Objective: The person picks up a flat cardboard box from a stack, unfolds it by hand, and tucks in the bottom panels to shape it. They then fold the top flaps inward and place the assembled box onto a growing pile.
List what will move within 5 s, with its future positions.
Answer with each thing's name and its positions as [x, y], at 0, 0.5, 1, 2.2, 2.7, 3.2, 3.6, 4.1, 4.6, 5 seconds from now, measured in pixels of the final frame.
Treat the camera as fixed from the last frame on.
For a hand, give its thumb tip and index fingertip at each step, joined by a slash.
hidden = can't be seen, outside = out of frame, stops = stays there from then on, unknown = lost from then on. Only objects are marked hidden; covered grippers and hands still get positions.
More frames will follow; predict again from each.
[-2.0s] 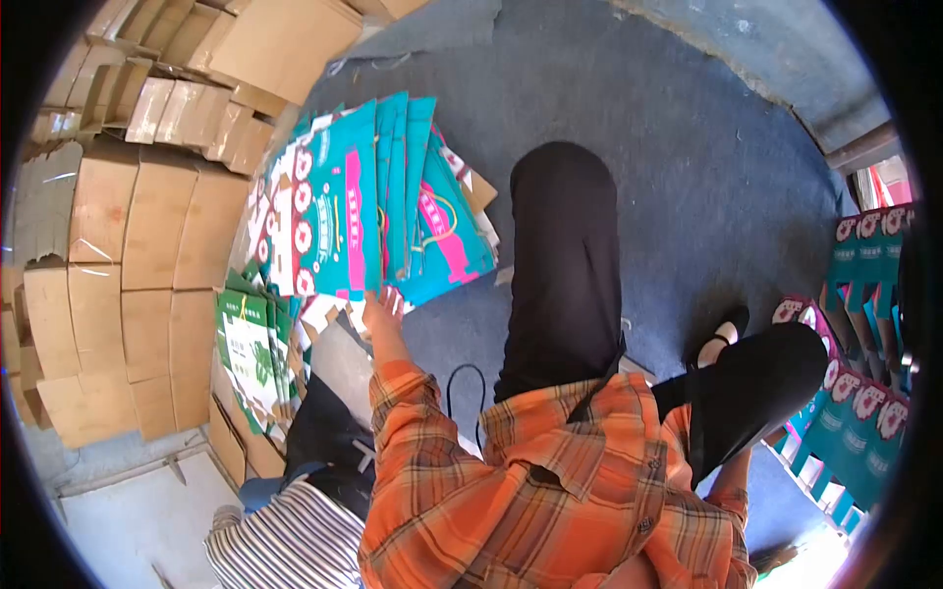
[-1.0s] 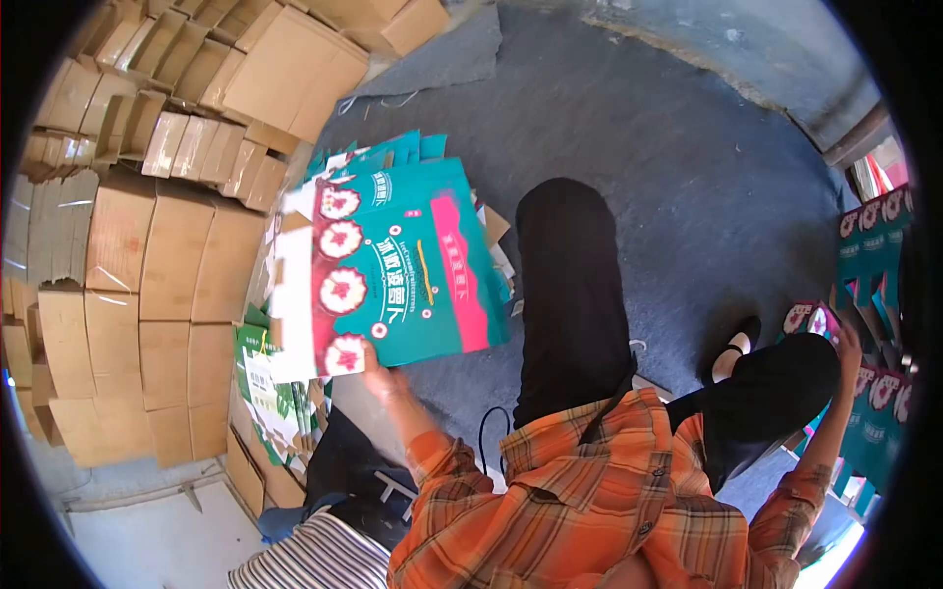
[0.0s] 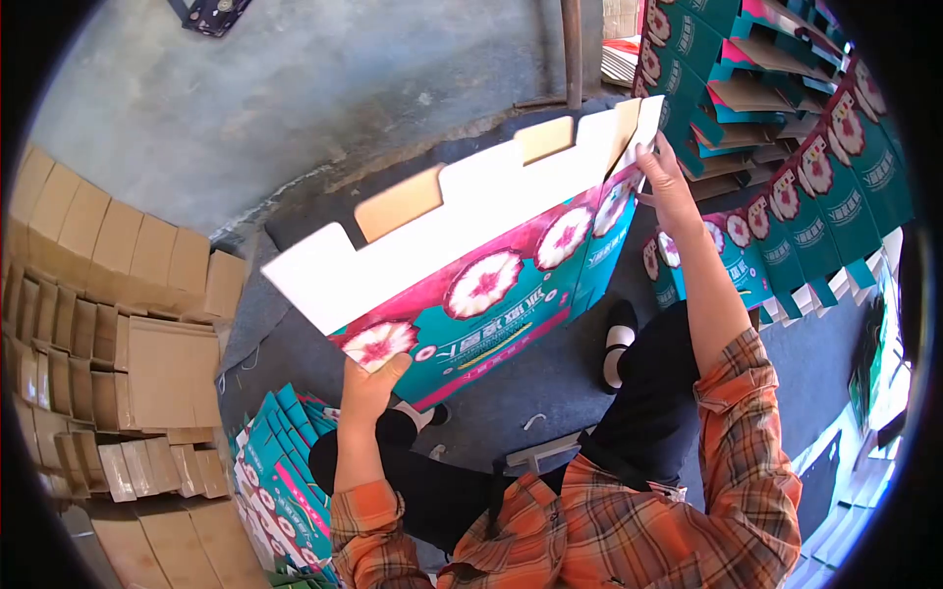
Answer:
teal and pink printed cardboard box: [479, 272] [493, 286] [539, 311] [492, 301] [492, 291] [489, 294] [492, 289] [504, 304] [510, 309] [526, 359]
left hand: [406, 352]/[392, 324] [425, 355]/[420, 339] [450, 369]/[420, 303] [411, 378]/[373, 320] [431, 332]/[380, 299] [437, 336]/[390, 298] [440, 336]/[439, 305] [440, 319]/[410, 285] [462, 319]/[437, 285] [423, 341]/[439, 349]
right hand: [639, 138]/[649, 131] [616, 178]/[631, 148] [605, 215]/[595, 171] [601, 232]/[592, 219] [588, 243]/[581, 232] [563, 254]/[543, 229] [564, 244]/[542, 199] [559, 253]/[544, 229] [552, 273]/[551, 236] [590, 263]/[595, 284]

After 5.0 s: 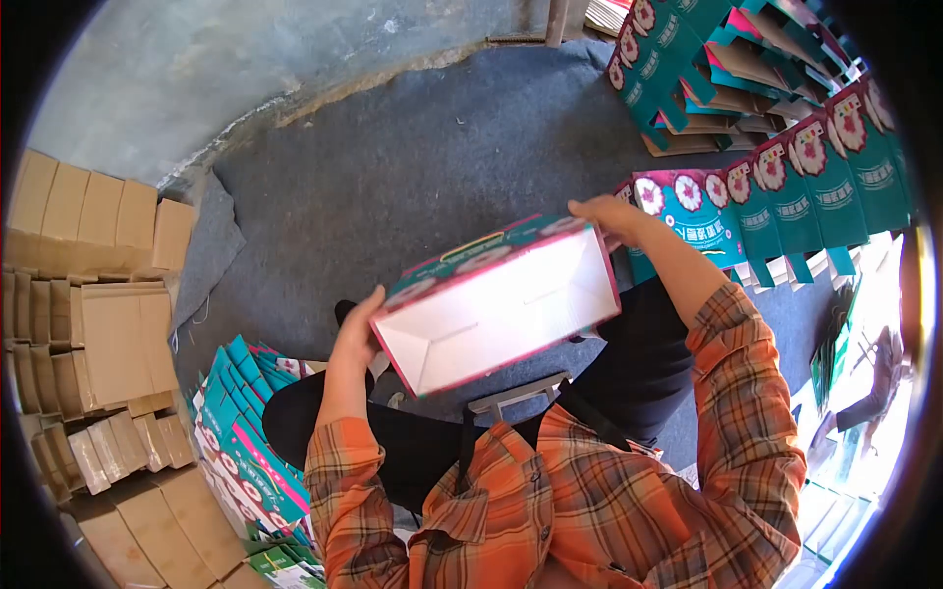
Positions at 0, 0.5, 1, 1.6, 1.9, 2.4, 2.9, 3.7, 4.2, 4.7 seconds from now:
teal and pink printed cardboard box: [494, 302] [464, 228] [467, 252] [460, 257] [462, 254] [460, 250] [457, 248] [461, 246] [468, 243] [505, 132]
left hand: [379, 281]/[396, 290] [374, 286]/[373, 270] [380, 291]/[383, 290] [407, 298]/[392, 262] [414, 299]/[397, 266] [425, 297]/[411, 261] [434, 309]/[427, 261] [430, 301]/[433, 267] [454, 317]/[451, 280] [367, 253]/[365, 228]
right hand: [568, 200]/[571, 225] [582, 189]/[577, 190] [569, 244]/[565, 232] [554, 231]/[537, 204] [530, 218]/[530, 200] [537, 256]/[513, 223] [538, 251]/[514, 230] [512, 267]/[483, 237] [497, 258]/[478, 232] [538, 174]/[557, 130]

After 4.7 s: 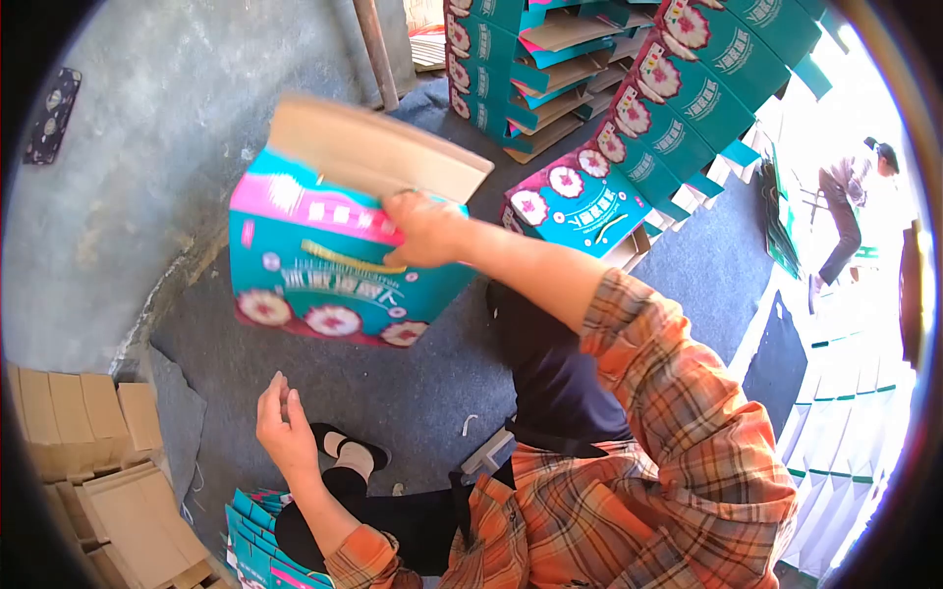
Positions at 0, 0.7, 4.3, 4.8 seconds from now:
teal and pink printed cardboard box: [351, 236] [594, 197] [584, 185] [584, 185]
teal and pink printed cardboard box: [268, 567] [268, 567] outside outside
left hand: [290, 391]/[279, 371] [325, 382]/[320, 365] outside outside
right hand: [394, 259]/[396, 208] [636, 210]/[624, 217] [555, 192]/[548, 183] [411, 220]/[400, 209]

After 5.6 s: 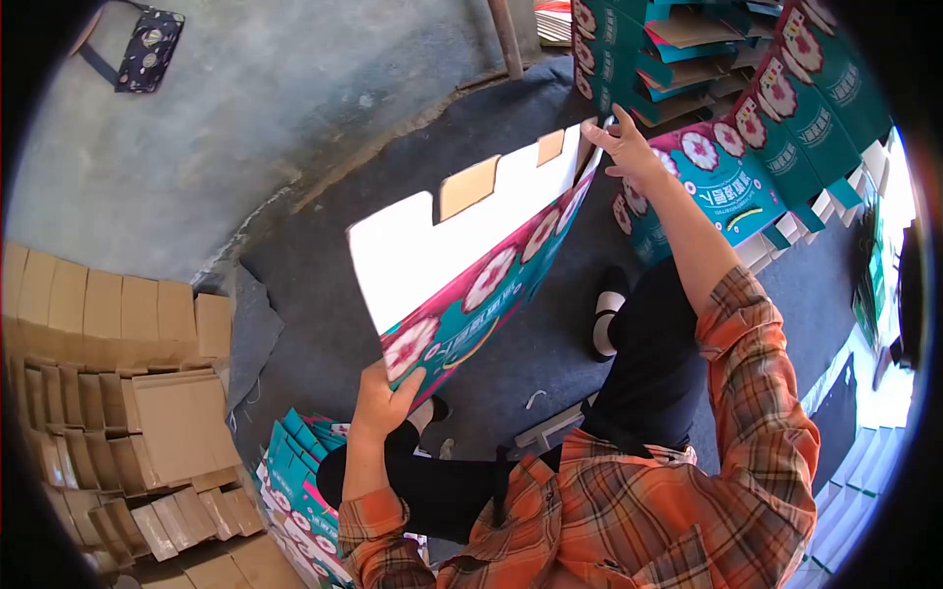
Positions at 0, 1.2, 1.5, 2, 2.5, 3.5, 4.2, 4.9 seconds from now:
teal and pink printed cardboard box: [479, 265] [468, 285] [468, 285] [462, 286] [462, 290] [458, 293] [463, 283] [474, 293]
left hand: [418, 367]/[415, 346] [368, 338]/[350, 309] [377, 326]/[344, 305] [340, 347]/[324, 314] [382, 391]/[333, 335] [399, 338]/[357, 294] [412, 336]/[407, 299] [388, 316]/[371, 302]
right hand: [586, 116]/[616, 108] [562, 195]/[541, 147] [564, 210]/[532, 164] [563, 200]/[534, 156] [558, 190]/[535, 154] [521, 216]/[497, 186] [517, 215]/[489, 199] [518, 220]/[506, 195]

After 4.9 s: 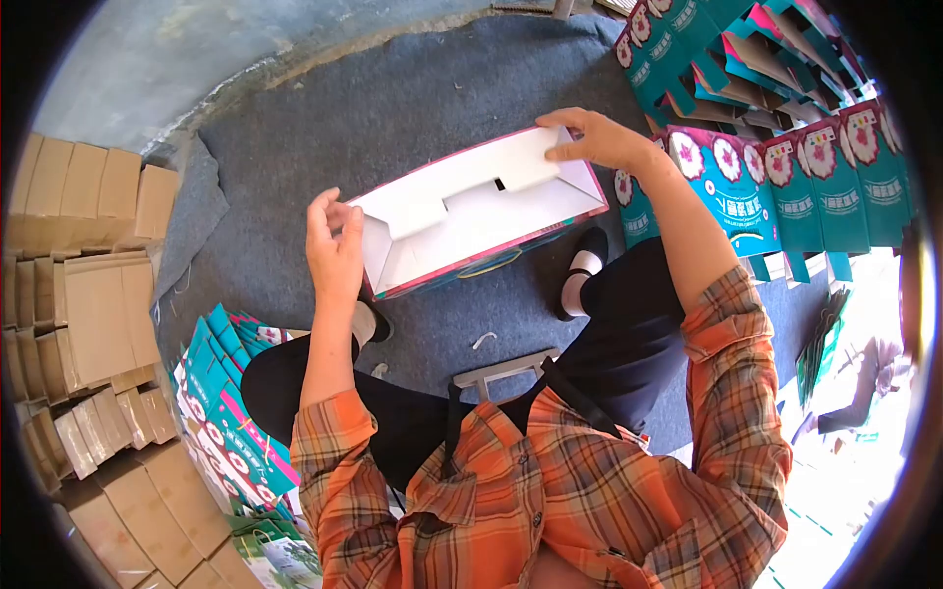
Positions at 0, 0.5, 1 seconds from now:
teal and pink printed cardboard box: [474, 209] [478, 216] [497, 282]
left hand: [364, 210]/[345, 189] [421, 230]/[389, 181] [372, 247]/[386, 261]
right hand: [548, 146]/[538, 117] [536, 182]/[537, 126] [573, 172]/[577, 194]

